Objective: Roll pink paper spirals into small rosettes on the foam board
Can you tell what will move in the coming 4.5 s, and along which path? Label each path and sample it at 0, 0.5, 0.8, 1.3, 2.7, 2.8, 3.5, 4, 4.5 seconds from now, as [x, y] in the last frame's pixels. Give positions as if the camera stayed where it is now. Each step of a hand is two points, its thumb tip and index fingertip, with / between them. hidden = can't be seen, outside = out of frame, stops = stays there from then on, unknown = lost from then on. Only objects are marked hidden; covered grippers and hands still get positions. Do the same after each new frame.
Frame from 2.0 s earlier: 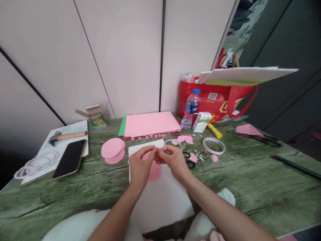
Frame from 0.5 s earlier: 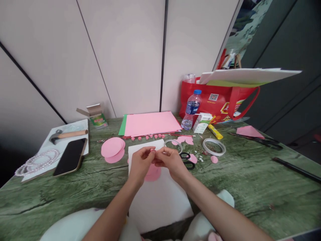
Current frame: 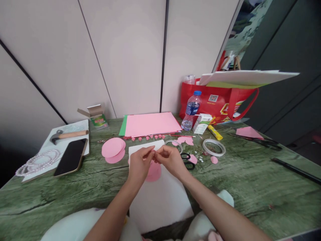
small pink paper rosette: [154, 151] [151, 148] [148, 146] [149, 146] [138, 144] [138, 144] [140, 145] stops
thin tape roll: [174, 147] [171, 146] [169, 146] [156, 151] [143, 146] [142, 146] [148, 146] stops
small black-handled scissors: [186, 161] [186, 161] [186, 161] [186, 161] [179, 156] [178, 152] [160, 159] [161, 158] [162, 158]
left hand: [155, 152]/[157, 147] [152, 149]/[153, 145] [149, 146]/[150, 141] [151, 147]/[154, 142] [140, 143]/[139, 141] [139, 143]/[138, 141] [143, 145]/[143, 142] stops

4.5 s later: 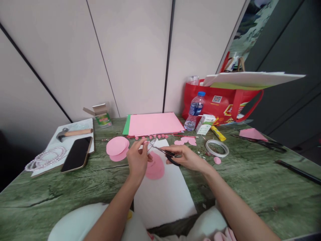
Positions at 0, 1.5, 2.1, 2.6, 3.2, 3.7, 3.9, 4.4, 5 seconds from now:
small pink paper rosette: [146, 143] [165, 155] [155, 148] [158, 151] [161, 153] [162, 154] [162, 152] stops
thin tape roll: [152, 145] [177, 178] stops
left hand: [149, 142]/[148, 140] [167, 159]/[171, 156] [155, 148]/[156, 145] [156, 152]/[159, 150] [160, 155]/[167, 154] [159, 155]/[167, 155] [160, 154]/[166, 153] [162, 151]/[163, 149] [162, 152]/[164, 150]
right hand: [168, 160]/[159, 151] [174, 151]/[169, 150] [168, 155]/[166, 157] [167, 150]/[168, 154] [164, 154]/[164, 158] [164, 154]/[166, 157] [163, 154]/[166, 153] [163, 150]/[162, 152] [165, 153]/[162, 155]

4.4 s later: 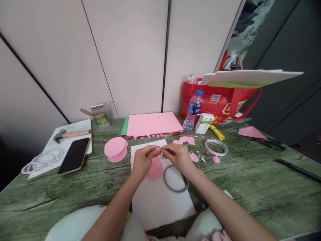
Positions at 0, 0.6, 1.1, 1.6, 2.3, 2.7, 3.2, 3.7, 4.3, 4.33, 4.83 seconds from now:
small pink paper rosette: [159, 150] [159, 151] [159, 152] [160, 152] [159, 150] [159, 150] [159, 151] [159, 154] [149, 145] [150, 144] [131, 139]
left hand: [160, 151]/[161, 149] [160, 152]/[162, 150] [159, 154]/[165, 152] [158, 153]/[162, 151] [160, 149]/[159, 146] [161, 151]/[163, 149] [159, 151]/[163, 149] [161, 154]/[161, 154] [147, 146]/[147, 147] [144, 145]/[144, 146] [116, 144]/[114, 141]
right hand: [161, 151]/[160, 152] [163, 153]/[160, 156] [163, 153]/[162, 158] [164, 151]/[163, 154] [164, 148]/[163, 152] [162, 149]/[161, 151] [161, 150]/[160, 151] [159, 157]/[156, 154] [151, 148]/[148, 146] [150, 146]/[148, 145] [131, 141]/[131, 142]

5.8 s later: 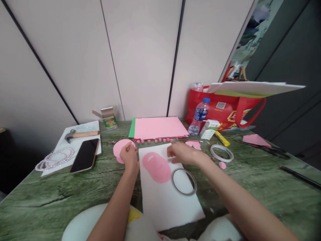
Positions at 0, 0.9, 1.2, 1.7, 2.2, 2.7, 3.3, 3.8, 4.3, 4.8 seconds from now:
thin tape roll: [184, 182] [186, 168] [186, 170] [182, 179] [185, 175] [184, 164] stops
small black-handled scissors: [177, 158] [183, 156] [185, 159] [182, 163] [183, 162] [189, 160] [196, 159] stops
pink paper spiral: [152, 163] [155, 164] [154, 164] [154, 164] [155, 166] [158, 163] [160, 167] stops
left hand: [134, 145]/[133, 141] [146, 161]/[148, 152] [146, 164]/[149, 155] [147, 165]/[150, 156] [148, 162]/[152, 159] [161, 153]/[162, 152] [167, 152]/[163, 154] [170, 154]/[165, 156] [169, 153]/[164, 155] [169, 153]/[167, 156]
right hand: [173, 162]/[168, 157] [188, 156]/[180, 154] [191, 159]/[185, 156] [189, 168]/[182, 163] [189, 163]/[182, 159] [173, 149]/[168, 151] [171, 154]/[166, 153] [170, 155]/[168, 155] [171, 153]/[167, 153] [171, 153]/[169, 154]

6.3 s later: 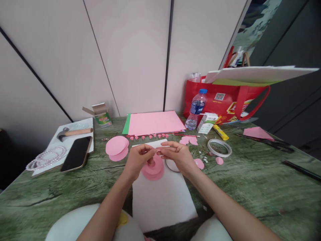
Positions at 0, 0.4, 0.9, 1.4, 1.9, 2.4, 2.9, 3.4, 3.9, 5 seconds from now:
pink paper spiral: [152, 166] [153, 167] [154, 169] [154, 171] [155, 175] [155, 186] [153, 174] [154, 172] [156, 167] [159, 165]
left hand: [157, 149]/[156, 153] [159, 151]/[157, 155] [160, 154]/[159, 159] [161, 156]/[162, 162] [161, 160]/[161, 169] [166, 170]/[159, 179] [160, 155]/[158, 166] [158, 154]/[157, 144] [159, 152]/[160, 145] [160, 151]/[162, 155]
right hand: [163, 150]/[162, 145] [162, 152]/[163, 146] [161, 156]/[163, 148] [159, 163]/[161, 151] [157, 167]/[157, 152] [154, 183]/[155, 143] [155, 159]/[155, 151] [157, 160]/[153, 157] [162, 151]/[163, 149] [164, 150]/[165, 147]

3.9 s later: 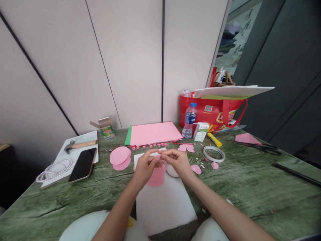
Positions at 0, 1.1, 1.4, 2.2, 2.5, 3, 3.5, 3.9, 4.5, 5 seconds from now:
left hand: [160, 157]/[160, 152] [160, 156]/[162, 161] [158, 156]/[161, 159] [159, 156]/[162, 162] [158, 156]/[160, 161] [160, 157]/[161, 164] stops

